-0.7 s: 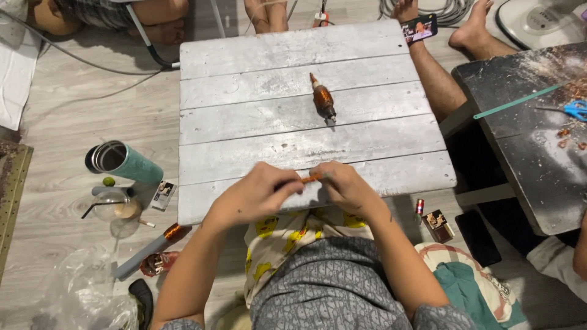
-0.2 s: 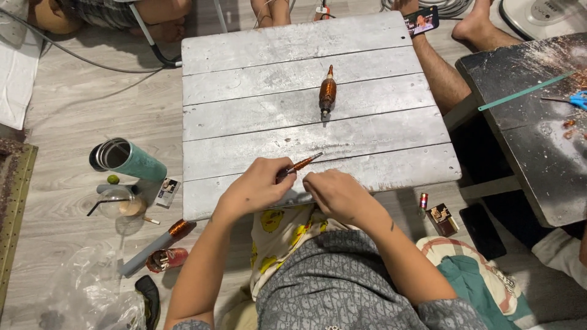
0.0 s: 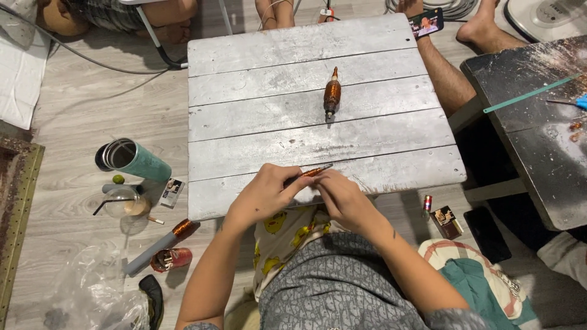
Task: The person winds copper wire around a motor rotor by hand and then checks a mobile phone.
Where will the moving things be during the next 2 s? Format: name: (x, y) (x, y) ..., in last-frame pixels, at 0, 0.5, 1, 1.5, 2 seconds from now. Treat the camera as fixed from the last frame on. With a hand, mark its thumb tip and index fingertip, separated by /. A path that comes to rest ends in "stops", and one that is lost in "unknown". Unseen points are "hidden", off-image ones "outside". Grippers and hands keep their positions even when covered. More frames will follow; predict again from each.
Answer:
slim copper-wound rotor: (310, 173) (304, 170) (312, 168) (317, 156) (281, 87)
white plank table: (320, 114) (320, 114) (324, 107) (321, 100) (317, 95)
left hand: (312, 178)/(297, 195) (304, 175)/(292, 189) (310, 171)/(294, 186) (316, 160)/(306, 169) (284, 91)/(270, 103)
right hand: (316, 185)/(314, 192) (339, 201)/(320, 203) (325, 191)/(320, 197) (328, 190)/(325, 194) (372, 119)/(362, 137)

